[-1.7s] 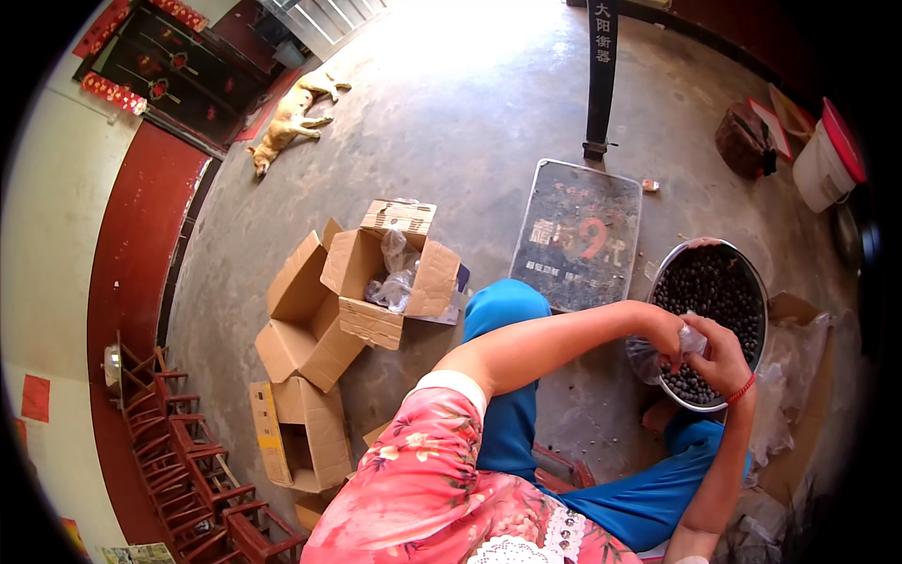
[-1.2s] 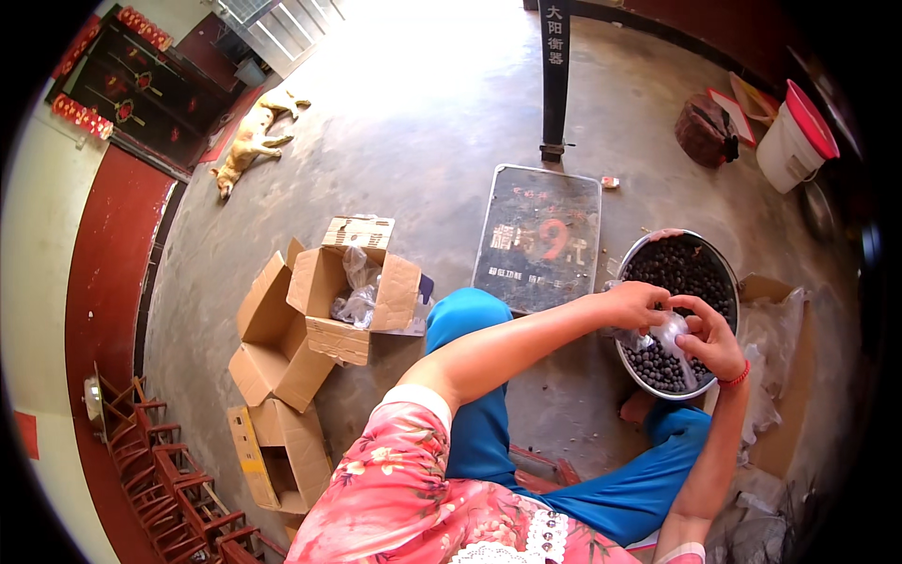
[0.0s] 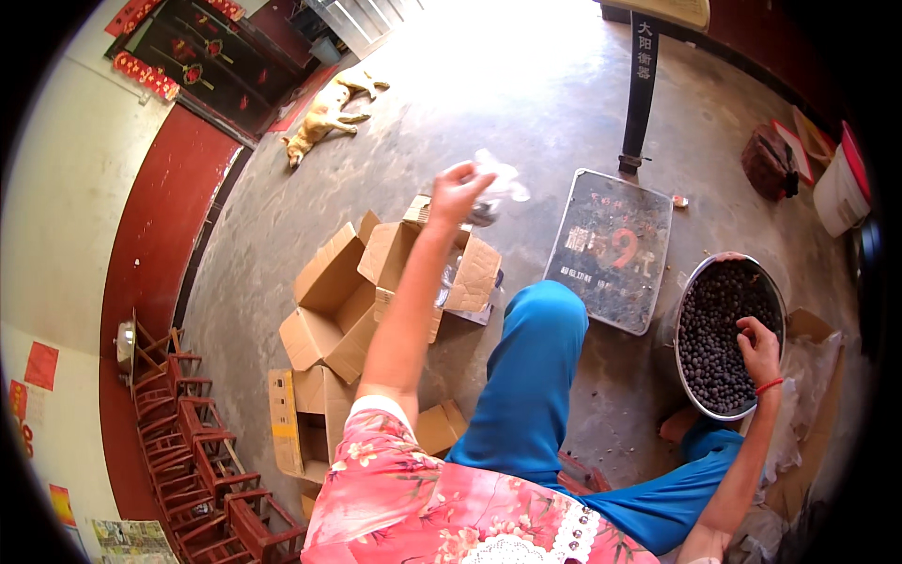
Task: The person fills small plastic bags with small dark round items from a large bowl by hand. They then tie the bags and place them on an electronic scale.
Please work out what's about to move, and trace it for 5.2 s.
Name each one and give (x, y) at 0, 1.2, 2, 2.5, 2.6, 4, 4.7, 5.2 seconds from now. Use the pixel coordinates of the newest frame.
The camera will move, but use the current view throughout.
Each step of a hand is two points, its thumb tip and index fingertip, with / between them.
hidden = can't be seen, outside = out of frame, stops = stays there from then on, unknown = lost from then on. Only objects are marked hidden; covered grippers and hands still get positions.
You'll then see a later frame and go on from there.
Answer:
clear plastic bag with handles: hidden hidden hidden hidden hidden (793, 310) (682, 322) (727, 343)
left hand: (494, 176)/(488, 180) (487, 221)/(515, 227) unknown
right hand: (742, 338)/(743, 326) (710, 342)/(709, 330) (718, 361)/(718, 350) (738, 384)/(736, 376) (755, 392)/(754, 384) (742, 337)/(752, 310) (694, 357)/(674, 365) (731, 348)/(732, 346)

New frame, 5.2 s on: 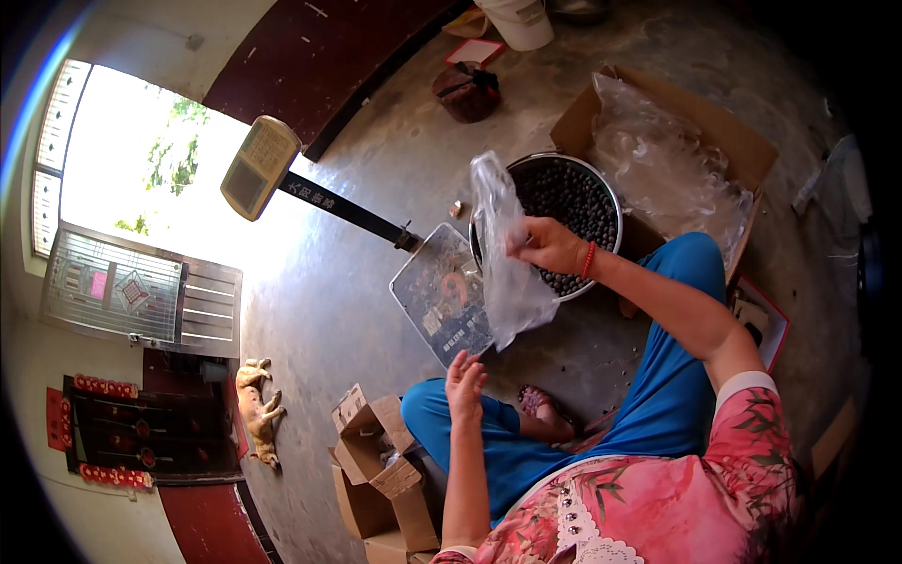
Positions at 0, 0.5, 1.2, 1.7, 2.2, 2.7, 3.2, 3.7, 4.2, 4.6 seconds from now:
clear plastic bag with handles: (507, 261) (476, 342) (476, 293) (490, 312) (492, 309) (494, 305) (475, 290) (494, 273) (507, 244) (531, 221)
left hand: (472, 363)/(464, 350) (437, 337)/(431, 326) (438, 342)/(441, 336) (435, 344)/(437, 335) (447, 356)/(435, 336) (432, 347)/(442, 343) (451, 344)/(455, 341) (428, 303)/(459, 307) (463, 270)/(464, 253) (494, 251)/(495, 231)
right hand: (516, 256)/(512, 255) (522, 325)/(512, 324) (510, 257)/(501, 246) (507, 311)/(503, 306) (515, 271)/(509, 272) (529, 305)/(517, 296) (516, 249)/(506, 245) (520, 223)/(527, 242) (529, 198)/(537, 200) (553, 189)/(554, 185)

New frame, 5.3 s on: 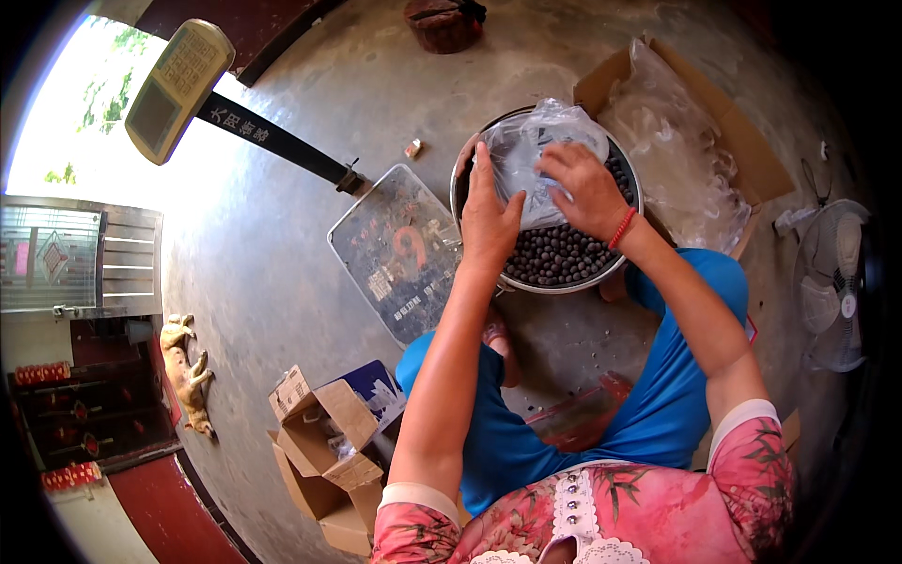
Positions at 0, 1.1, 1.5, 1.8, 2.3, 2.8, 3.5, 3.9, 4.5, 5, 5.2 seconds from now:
clear plastic bag with handles: (536, 158) (534, 168) (547, 169) (545, 180) (542, 176) (541, 187) (548, 174) (541, 176) stops
left hand: (517, 190)/(482, 144) (496, 192)/(468, 150) (507, 198)/(490, 146) (503, 199)/(502, 146) (503, 203)/(508, 176) (509, 204)/(508, 177) (505, 206)/(506, 167) (508, 212)/(504, 160) (508, 209)/(498, 156) (498, 206)/(488, 160) (501, 207)/(488, 160)
right hand: (561, 194)/(543, 178) (549, 238)/(545, 224) (545, 224)/(547, 233) (543, 150)/(536, 154) (560, 256)/(552, 259) (547, 262)/(541, 233) (549, 245)/(544, 235) (542, 191)/(535, 191) (544, 262)/(537, 262) (541, 268)/(530, 238) (540, 265)/(531, 241)

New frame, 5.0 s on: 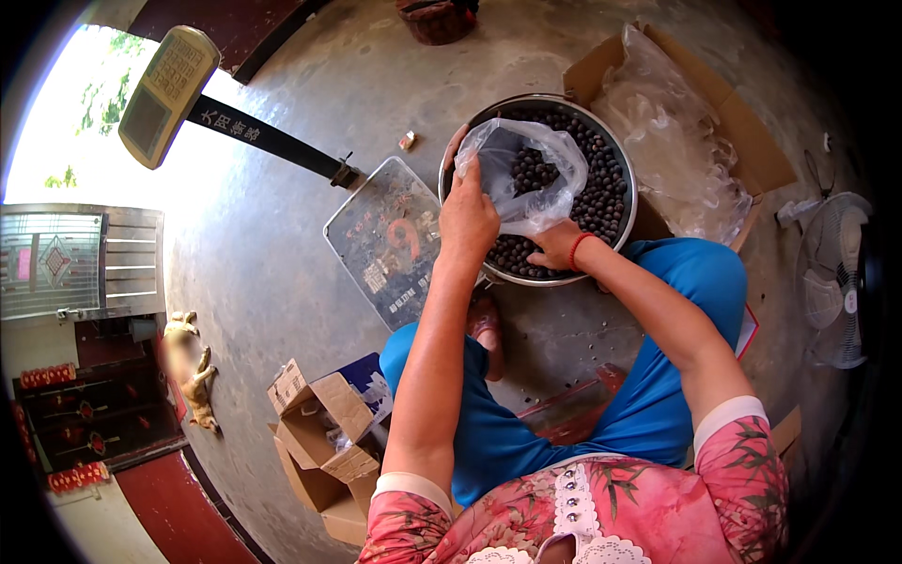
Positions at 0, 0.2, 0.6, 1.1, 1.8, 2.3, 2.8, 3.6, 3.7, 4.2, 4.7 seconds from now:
left hand: (483, 198)/(471, 151) (486, 199)/(471, 152) (489, 199)/(473, 152) (488, 198)/(473, 150) (498, 201)/(477, 150) (505, 204)/(479, 151) (500, 204)/(476, 151) (496, 204)/(477, 152) (495, 205)/(478, 154) (500, 205)/(480, 153) (503, 209)/(481, 156)
right hand: (532, 259)/(521, 229) (531, 256)/(522, 232) (530, 240)/(526, 224) (522, 248)/(528, 251) (540, 251)/(539, 254) (542, 258)/(537, 233) (531, 238)/(533, 228) (525, 174)/(527, 182) (525, 163)/(527, 172) (524, 175)/(513, 166) (535, 255)/(522, 235)

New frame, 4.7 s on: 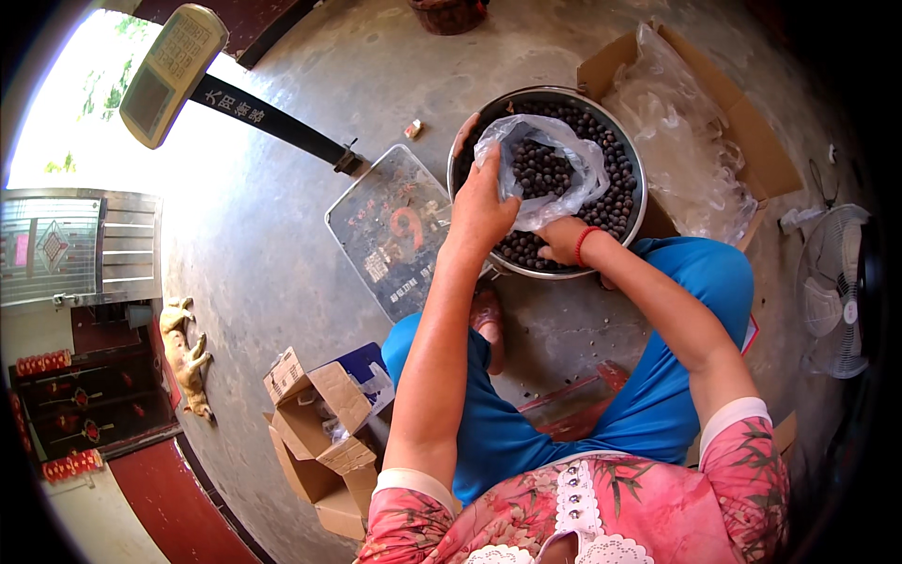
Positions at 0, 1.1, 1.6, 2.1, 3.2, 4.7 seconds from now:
clear plastic bag with handles: (543, 169) (531, 169) (539, 161) (540, 119) (558, 166) (516, 158)
left hand: (512, 199)/(491, 145) (507, 202)/(488, 150) (512, 191)/(492, 147) (495, 162)/(461, 96) (525, 193)/(500, 127) (449, 156)/(446, 130)
right hand: (540, 248)/(527, 228) (531, 193)/(525, 193) (573, 151)/(553, 123) (583, 137)/(574, 90) (544, 240)/(541, 228) (561, 132)/(558, 115)

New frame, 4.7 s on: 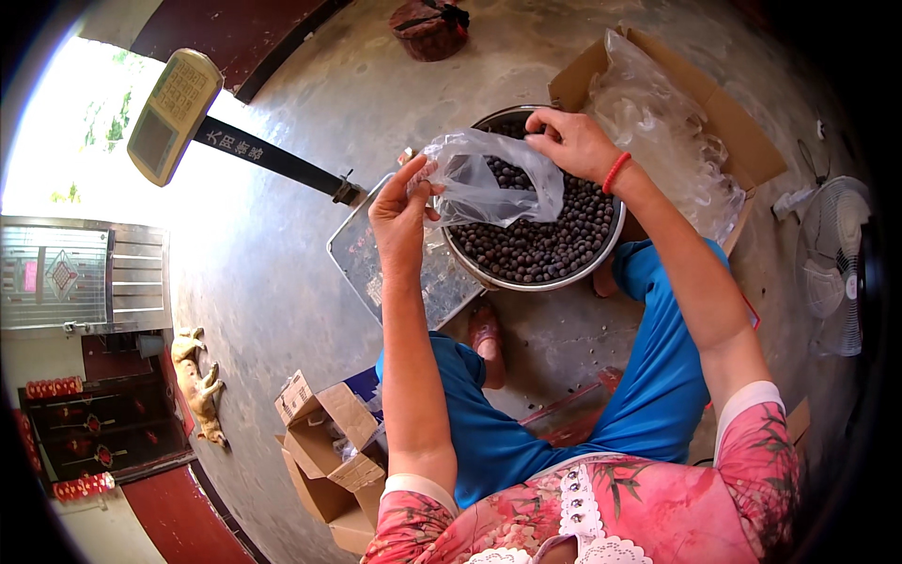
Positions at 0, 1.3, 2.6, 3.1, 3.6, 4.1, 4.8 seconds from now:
clear plastic bag with handles: (493, 179) (512, 158) (521, 165) (496, 170) (440, 172) (492, 143) (488, 218)
left hand: (430, 183)/(425, 159) (442, 191)/(399, 141) (514, 228)/(474, 168) (547, 240)/(535, 200) (533, 208)/(534, 204) (527, 240)/(524, 220) (519, 221)/(517, 204)
right hand: (534, 150)/(532, 133) (498, 142)/(492, 139) (513, 210)/(505, 197) (495, 236)/(467, 202) (490, 187)/(460, 128) (504, 248)/(453, 232) (492, 204)/(453, 160)

